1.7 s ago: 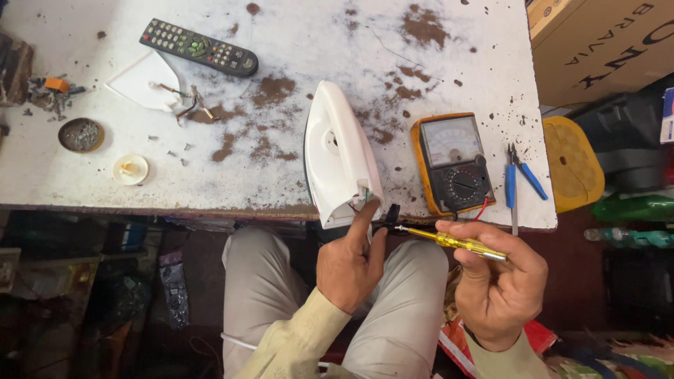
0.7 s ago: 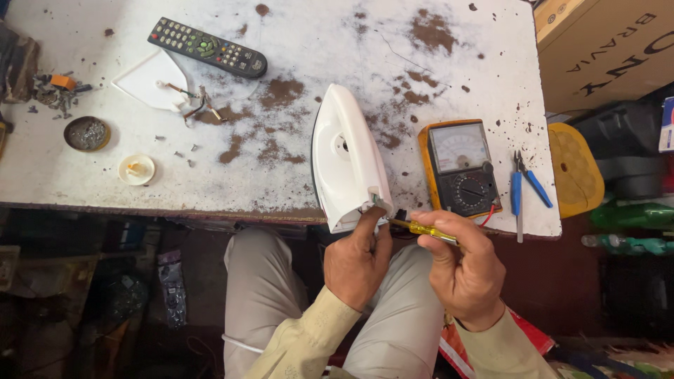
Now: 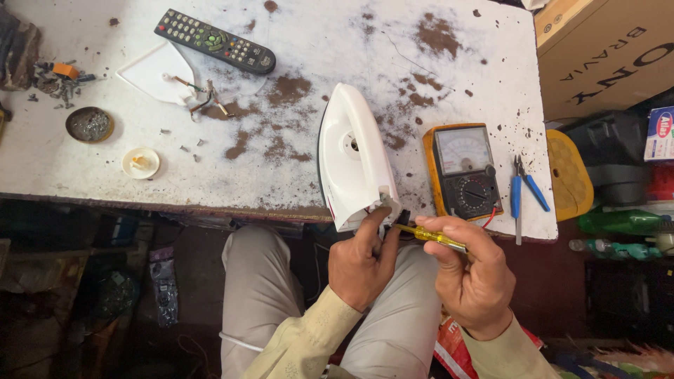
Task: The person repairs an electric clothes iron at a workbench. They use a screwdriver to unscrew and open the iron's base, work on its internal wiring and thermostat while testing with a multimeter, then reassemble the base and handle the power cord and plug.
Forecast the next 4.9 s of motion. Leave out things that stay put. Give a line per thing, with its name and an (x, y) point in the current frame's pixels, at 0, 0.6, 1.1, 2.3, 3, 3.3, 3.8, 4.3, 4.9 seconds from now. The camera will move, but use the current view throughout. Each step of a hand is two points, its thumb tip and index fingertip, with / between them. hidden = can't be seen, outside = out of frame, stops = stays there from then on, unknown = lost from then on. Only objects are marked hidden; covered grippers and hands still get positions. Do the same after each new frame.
yellow tester screwdriver: (430, 236) (435, 248) (435, 240) (420, 219) (422, 212) (422, 211) (416, 203) (413, 207) (410, 205)
left hand: (395, 232)/(388, 210) (397, 235)/(394, 225) (394, 233)/(383, 204) (393, 224)/(390, 210) (393, 222)/(391, 212) (392, 224)/(389, 212) (393, 224)/(389, 208) stops
right hand: (432, 242)/(453, 227) (426, 254)/(454, 235) (432, 245)/(455, 228) (413, 224)/(429, 204) (408, 212)/(426, 182) (399, 213)/(423, 178) (410, 208)/(429, 169) (416, 200)/(430, 183) (418, 201)/(434, 197)

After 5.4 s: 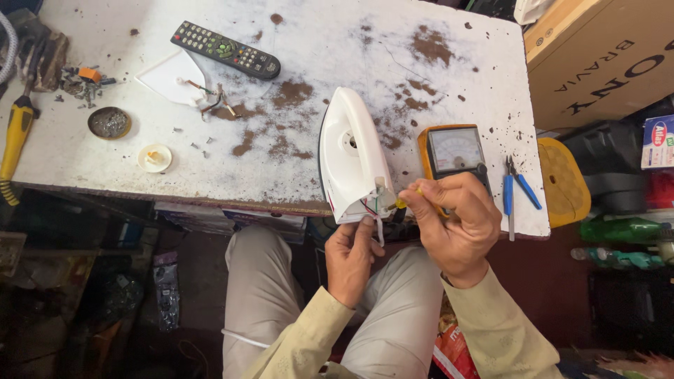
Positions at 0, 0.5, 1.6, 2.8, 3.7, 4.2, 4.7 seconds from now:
yellow tester screwdriver: (403, 202) (403, 197) (406, 196) (412, 193) (457, 201) (482, 205) (417, 248)
left hand: (369, 221)/(378, 226) (369, 216)/(383, 224) (372, 215)/(384, 225) (374, 214)/(386, 226) (268, 191)/(265, 195) (214, 150)/(210, 152) (344, 248)/(348, 241)
right hand: (405, 190)/(424, 189) (402, 198)/(428, 195) (411, 197)/(421, 192) (409, 194)/(431, 198) (481, 193)/(466, 191) (466, 203)/(481, 180) (405, 252)/(413, 233)

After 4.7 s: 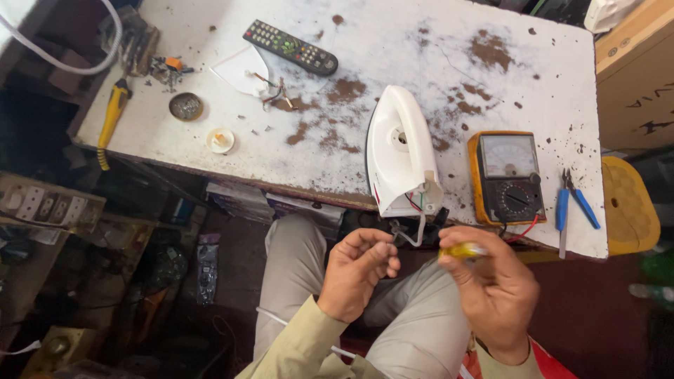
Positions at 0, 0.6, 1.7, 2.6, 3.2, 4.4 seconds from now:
yellow tester screwdriver: (459, 252) (451, 250) (445, 224) (477, 227) (448, 221) (418, 205)
small metal screw: hidden (397, 244) (399, 218) hidden hidden hidden
left hand: (381, 246)/(386, 239) (389, 242)/(396, 239) (387, 230)/(387, 222) (385, 224)/(404, 184) (389, 224)/(394, 175) (391, 224)/(395, 173)
right hand: (446, 254)/(455, 235) (442, 252)/(459, 232) (442, 227)/(459, 208) (465, 227)/(492, 209) (442, 224)/(461, 203) (399, 210)/(427, 187)

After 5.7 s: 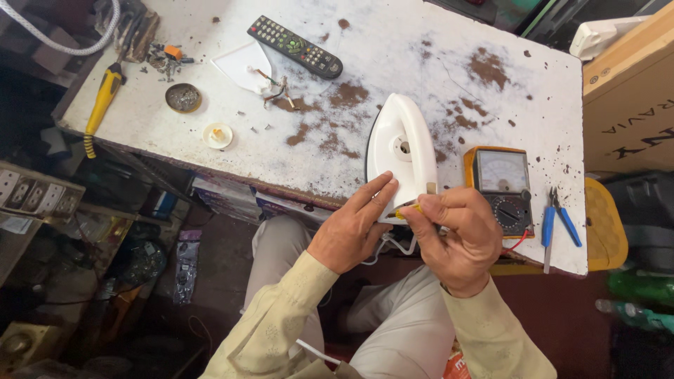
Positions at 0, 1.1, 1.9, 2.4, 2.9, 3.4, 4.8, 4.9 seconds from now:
yellow tester screwdriver: (408, 211) (414, 211) (409, 210) (411, 210) (415, 207) stops
right hand: (407, 211)/(428, 207) (415, 213)/(437, 210) (414, 210)/(434, 213) (416, 205)/(437, 210) (417, 199)/(442, 207) (419, 208)/(439, 205) (422, 203)/(437, 205) (422, 198)/(438, 204)

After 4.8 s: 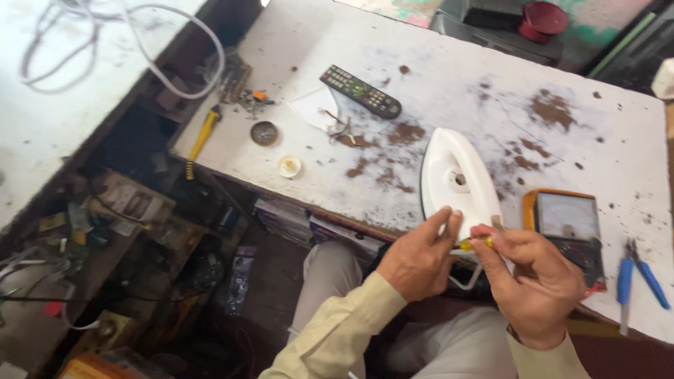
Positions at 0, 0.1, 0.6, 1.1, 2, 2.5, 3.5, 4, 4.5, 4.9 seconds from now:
white clothes iron: (460, 189) (459, 188) (456, 190) (444, 205) (439, 209) stops
yellow tester screwdriver: (472, 244) (473, 242) (500, 231) (525, 220) (587, 258) (577, 290) (529, 225) (476, 204) (466, 202) (455, 203)
small metal screw: (332, 159) (332, 159) (332, 159) (332, 159) hidden hidden (434, 204) stops
left hand: (450, 260)/(455, 217) (452, 260)/(455, 216) (471, 253)/(465, 211) (490, 272)/(473, 227) (335, 166)/(335, 166) (423, 218)/(429, 206) (425, 214)/(427, 200) (433, 216)/(432, 204) stops
right hand: (479, 243)/(495, 246) (480, 238)/(497, 246) (550, 242)/(565, 232) (495, 218)/(501, 200) (548, 232)/(572, 218) (550, 266)/(562, 253) (548, 231)/(566, 216) (482, 203)/(490, 186) (476, 201)/(479, 187) (475, 203)/(471, 195)

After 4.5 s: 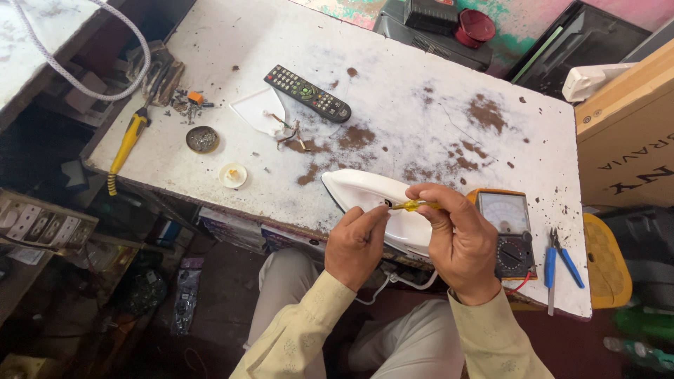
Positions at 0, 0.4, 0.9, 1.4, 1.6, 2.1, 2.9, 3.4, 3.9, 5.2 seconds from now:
yellow tester screwdriver: (416, 205) (406, 206) (414, 202) (419, 200) (417, 198) (414, 196) (402, 198) (406, 199) (401, 198) (404, 203)
left hand: (386, 218)/(385, 207) (387, 216)/(385, 209) (386, 217)/(384, 206) (386, 217)/(383, 206) (386, 217)/(384, 205) (386, 218)/(385, 205) (297, 205)/(289, 190) (271, 178)/(262, 168) (279, 169)/(272, 174) (365, 209)/(368, 167)
right hand: (424, 203)/(427, 191) (424, 205)/(420, 199) (412, 204)/(421, 184) (406, 201)/(428, 182) (398, 198)/(422, 178) (395, 199)/(411, 171) (408, 200)/(424, 198) (403, 186)/(431, 199) (407, 191)/(428, 200) (414, 204)/(431, 212)

